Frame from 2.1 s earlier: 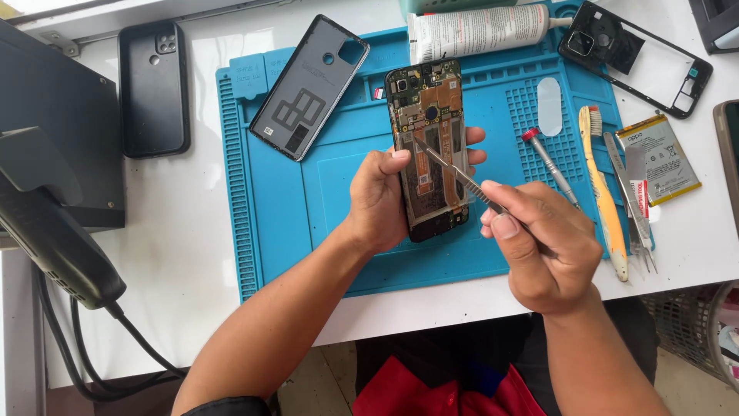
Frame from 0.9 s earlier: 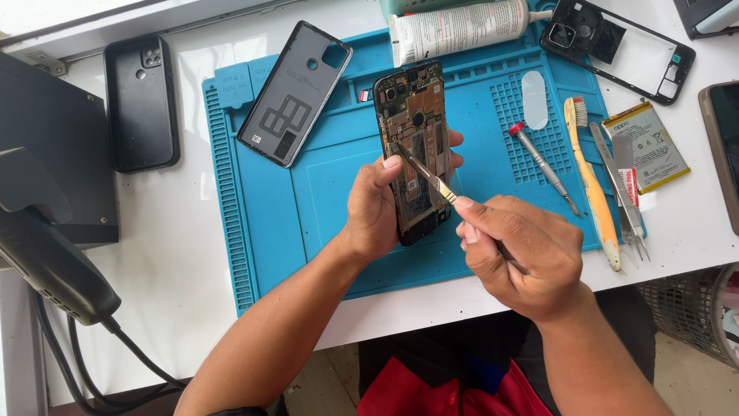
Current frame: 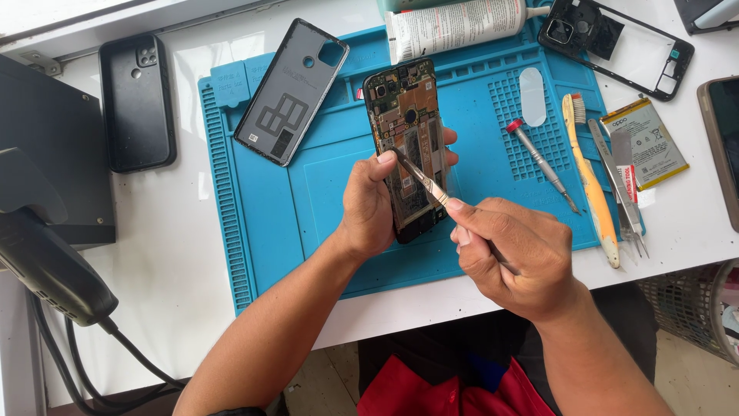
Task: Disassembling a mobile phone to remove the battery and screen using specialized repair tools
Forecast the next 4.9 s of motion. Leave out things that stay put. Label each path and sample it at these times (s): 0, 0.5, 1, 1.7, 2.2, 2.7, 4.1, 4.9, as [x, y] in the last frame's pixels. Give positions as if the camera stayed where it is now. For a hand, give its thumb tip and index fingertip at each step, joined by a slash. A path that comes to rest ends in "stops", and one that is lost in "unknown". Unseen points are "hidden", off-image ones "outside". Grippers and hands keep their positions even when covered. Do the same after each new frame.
opened phone chassis: [409, 148] [408, 148] [409, 147] [410, 146] [409, 146] [407, 146] [417, 148] [435, 143]
metal scalpel: [453, 208] [454, 210] [462, 210] [464, 209] [458, 208] [455, 214] [630, 138] [479, 138]
left hand: [390, 155]/[443, 135] [390, 153]/[441, 133] [391, 152]/[443, 133] [392, 150]/[443, 127] [393, 151]/[443, 131] [393, 152]/[437, 125] [377, 137]/[442, 115] [421, 168]/[462, 146]
right hand: [470, 226]/[453, 202] [471, 229]/[454, 206] [473, 228]/[457, 206] [480, 227]/[458, 195] [470, 232]/[456, 193] [466, 240]/[452, 204] [539, 224]/[533, 176] [442, 194]/[435, 201]

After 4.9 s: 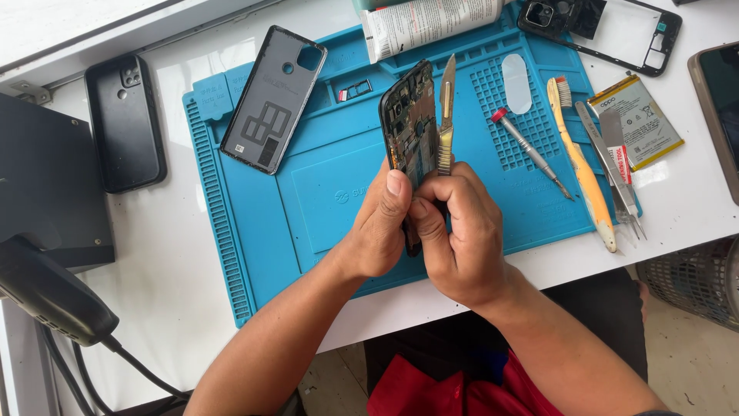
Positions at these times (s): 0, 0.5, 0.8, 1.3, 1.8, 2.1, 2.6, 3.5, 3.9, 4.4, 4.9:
opened phone chassis: [411, 144] [405, 150] [400, 152] [404, 156] [399, 157] [397, 155] [399, 157] [401, 157] [403, 156] [440, 172] [437, 173]
metal scalpel: [446, 139] [468, 141] [494, 133] [494, 135] [640, 141] [643, 142] [605, 152] [592, 146] stops
clear plastic film: [425, 156] [426, 165] [432, 168] [424, 170] [420, 174] [421, 184] [422, 182] [425, 182] [425, 181] [458, 197] [453, 197]
left hand: [399, 171]/[442, 144] [386, 163]/[443, 136] [378, 161]/[435, 127] [385, 172]/[431, 132] [398, 176]/[429, 136] [408, 179]/[431, 136] [409, 182]/[432, 138] [412, 184]/[436, 138] [413, 184]/[438, 139] [441, 226]/[474, 183] [433, 224]/[472, 175]
right hand: [421, 196]/[415, 202] [440, 193]/[436, 204] [457, 182]/[456, 197] [464, 190]/[447, 188] [625, 178]/[608, 165] [606, 171]/[593, 147] [593, 170]/[603, 128] [591, 169]/[593, 139] [557, 176]/[566, 151] [439, 225]/[465, 235] [448, 211]/[445, 227]

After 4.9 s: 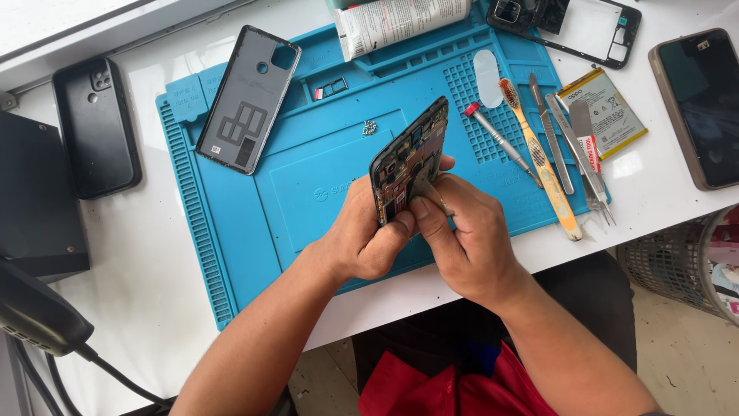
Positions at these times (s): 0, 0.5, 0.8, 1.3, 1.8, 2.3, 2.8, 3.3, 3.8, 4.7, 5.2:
opened phone chassis: [410, 164] [387, 152] [374, 145] [377, 145] [367, 145] [369, 149] [364, 151] [355, 147] [355, 146] [348, 143] [345, 143]
clear plastic film: [426, 187] [422, 179] [408, 194] [414, 196] [419, 196] [416, 205] [415, 208] [408, 208] [402, 217] [405, 202] [405, 203]
left hand: [408, 215]/[444, 165] [391, 197]/[430, 151] [384, 182]/[417, 145] [384, 172]/[415, 138] [384, 150]/[416, 128] [380, 148]/[414, 131] [377, 142]/[407, 129] [364, 142]/[393, 125] [372, 154]/[389, 136] [354, 134]/[380, 118] [348, 130]/[388, 121]
right hand: [421, 201]/[421, 218] [417, 197]/[423, 216] [408, 208]/[421, 219] [408, 210]/[428, 227] [405, 211]/[414, 229] [412, 213]/[403, 215] [408, 223]/[406, 227] [395, 239]/[406, 250] [383, 238]/[398, 250] [407, 230]/[404, 206] [417, 229]/[400, 206]

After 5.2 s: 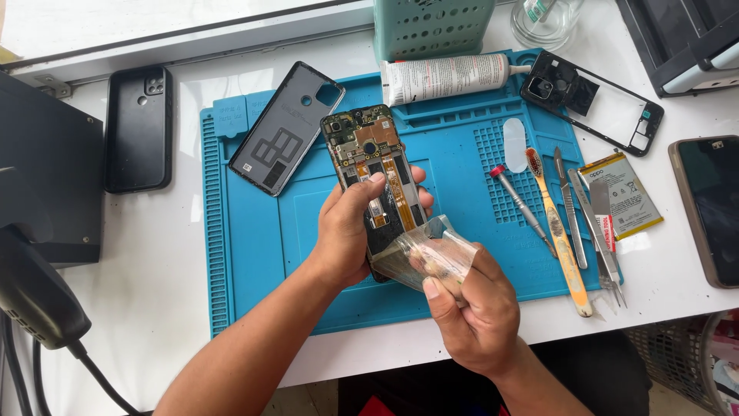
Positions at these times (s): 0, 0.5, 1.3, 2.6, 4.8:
clear plastic film: [425, 255] [430, 259] [425, 290] [514, 374] hidden
left hand: [381, 176]/[419, 173] [374, 175]/[414, 170] [358, 166]/[408, 157] [408, 206]/[424, 173] [391, 223]/[406, 179]
right hand: [434, 283]/[419, 257] [435, 291]/[425, 259] [438, 317]/[441, 319] [508, 368]/[523, 354] unknown

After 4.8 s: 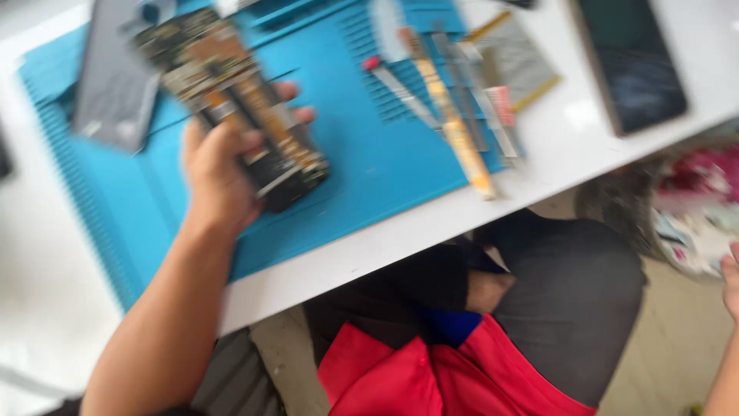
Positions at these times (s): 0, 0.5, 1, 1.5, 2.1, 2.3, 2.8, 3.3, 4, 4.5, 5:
opened phone chassis: [234, 110] [244, 110] [264, 114] [287, 117] [297, 113] [292, 114] [295, 125] [288, 122] [230, 90] [239, 90] [240, 69]
left hand: [257, 141]/[271, 88] [230, 105]/[282, 75] [194, 84]/[300, 73] [237, 93]/[323, 82] [243, 93]/[334, 103] [239, 95]/[327, 88] [249, 103]/[337, 111] [252, 100]/[334, 133] [186, 84]/[275, 62] [216, 86]/[263, 56] [253, 100]/[264, 46]

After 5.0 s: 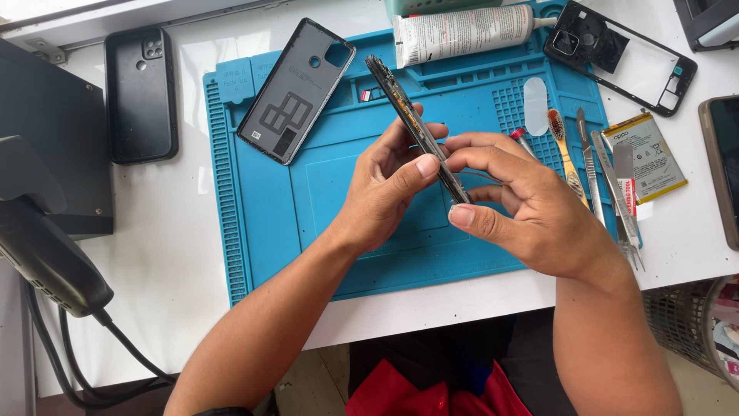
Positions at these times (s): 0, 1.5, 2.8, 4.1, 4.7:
opened phone chassis: [418, 131] [463, 110] [486, 100] [547, 124] [547, 124]
phone screen with flex cable: hidden [395, 153] [393, 148] [435, 151] [446, 152]
left hand: [427, 160]/[427, 109] [378, 140]/[397, 130] [372, 143]/[400, 100] [398, 151]/[409, 155] [412, 133]/[446, 127]
right hand: [457, 213]/[444, 168] [512, 140]/[491, 108] [531, 127]/[522, 91] [491, 203]/[477, 191] [494, 200]/[473, 196]

